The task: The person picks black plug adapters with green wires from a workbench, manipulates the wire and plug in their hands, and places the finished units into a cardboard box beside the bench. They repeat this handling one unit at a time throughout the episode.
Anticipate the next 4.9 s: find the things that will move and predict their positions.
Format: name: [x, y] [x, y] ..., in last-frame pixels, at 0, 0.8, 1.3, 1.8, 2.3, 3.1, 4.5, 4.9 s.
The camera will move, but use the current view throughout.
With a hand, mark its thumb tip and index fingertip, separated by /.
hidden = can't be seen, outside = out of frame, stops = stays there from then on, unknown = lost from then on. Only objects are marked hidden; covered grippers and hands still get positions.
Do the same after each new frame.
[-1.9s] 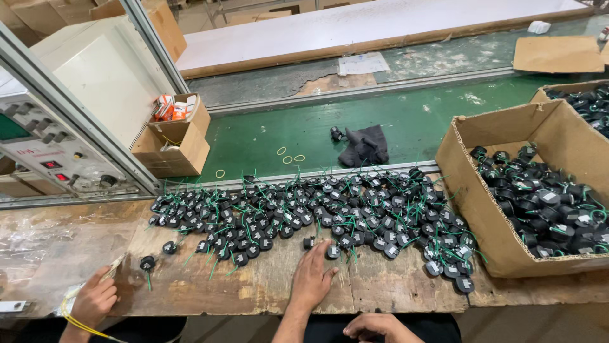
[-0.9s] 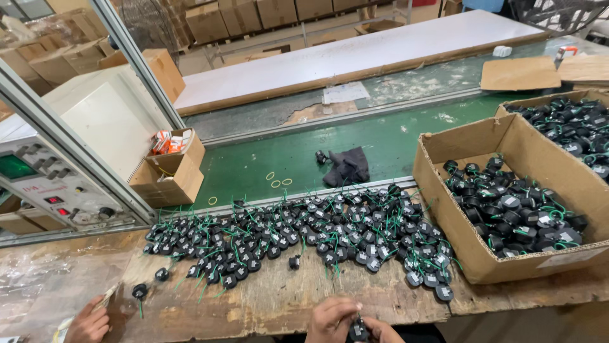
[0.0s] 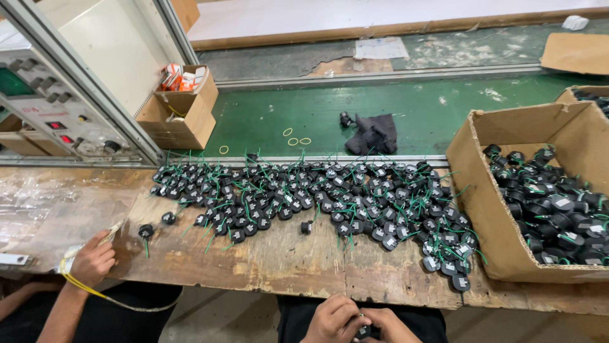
black plug adapter with green wire: hidden hidden hidden hidden [261, 245] [258, 251] [353, 326] [368, 323]
bunch of black plug adapters: [236, 226] [236, 226] [283, 239] [293, 240] stops
left hand: [370, 322]/[356, 314] [240, 217]/[220, 199] [291, 246]/[268, 230] [299, 246]/[289, 235] [262, 270]/[256, 251] [263, 250]/[253, 243] [357, 320]/[343, 313] [279, 286]/[285, 270]
right hand: [359, 341]/[351, 320] [361, 332]/[348, 319] [346, 336]/[339, 329] [349, 330]/[345, 325] [352, 333]/[348, 328] [351, 334]/[348, 327] [353, 342]/[352, 315] [358, 337]/[354, 315]

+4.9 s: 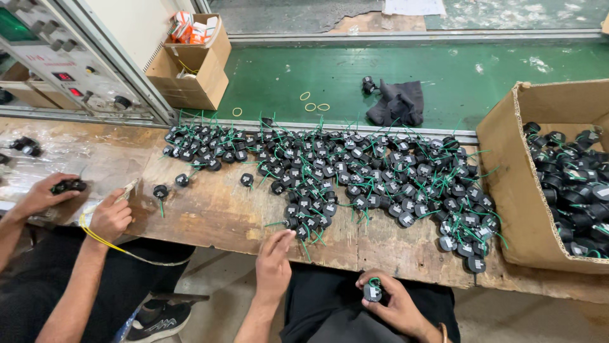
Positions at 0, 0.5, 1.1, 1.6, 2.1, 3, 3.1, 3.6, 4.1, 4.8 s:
black plug adapter with green wire: hidden [290, 235] [367, 275] [368, 280] [387, 276] [392, 274] [383, 284] [383, 285] [389, 287] [427, 291]
black plug adapter with green wire: hidden hidden hidden hidden hidden [355, 257] [366, 274] [367, 275] [371, 279] [407, 279]
left hand: [289, 253]/[296, 238] [300, 244]/[300, 237] [360, 259]/[361, 253] [374, 273]/[365, 269] [323, 250]/[320, 241] [339, 242]/[338, 238] [361, 254]/[359, 248] [357, 269]/[363, 264] [360, 276]/[365, 271] [308, 235]/[302, 231]
right hand: [362, 303]/[361, 283] [361, 294]/[353, 287] [354, 286]/[355, 249] [354, 287]/[355, 258] [367, 282]/[373, 269] [373, 273]/[371, 247] [361, 281]/[359, 257] [359, 279]/[358, 260] [363, 284]/[360, 265] [402, 292]/[402, 269]

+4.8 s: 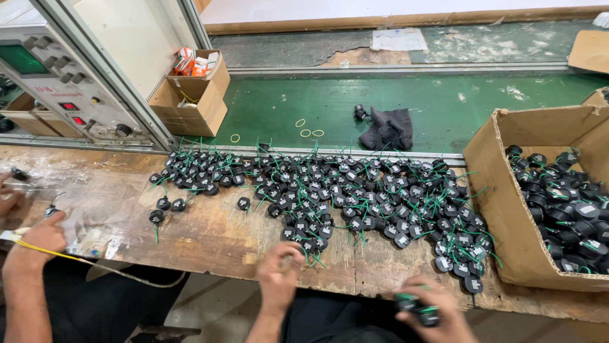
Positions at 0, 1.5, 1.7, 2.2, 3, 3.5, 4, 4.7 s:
black plug adapter with green wire: hidden hidden hidden [296, 245] [254, 234] [365, 314] [355, 322] [365, 315]
left hand: [304, 259]/[298, 255] [370, 301]/[360, 295] [352, 298]/[340, 296] [302, 260]/[301, 246] [247, 235]/[239, 230] [362, 295]/[369, 290] [358, 313]/[345, 305] [288, 249]/[279, 237]
right hand: [402, 317]/[401, 292] [359, 314]/[360, 295] [352, 327]/[355, 309] [366, 318]/[356, 303] [366, 312]/[362, 295] [353, 325]/[347, 308] [347, 337]/[348, 319] [356, 325]/[349, 291]

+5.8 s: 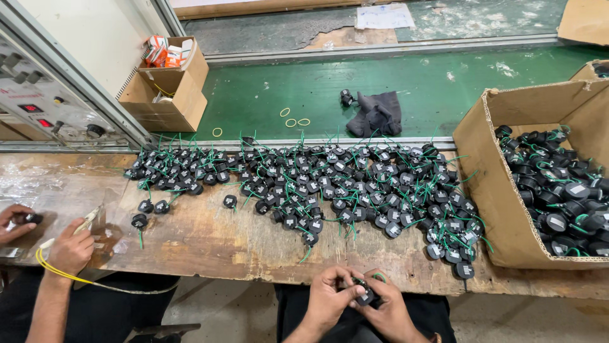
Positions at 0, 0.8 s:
black plug adapter with green wire: [364, 295] [384, 308]
left hand: [361, 289]/[352, 286] [292, 234]/[286, 222]
right hand: [353, 303]/[358, 287] [358, 310]/[372, 302]

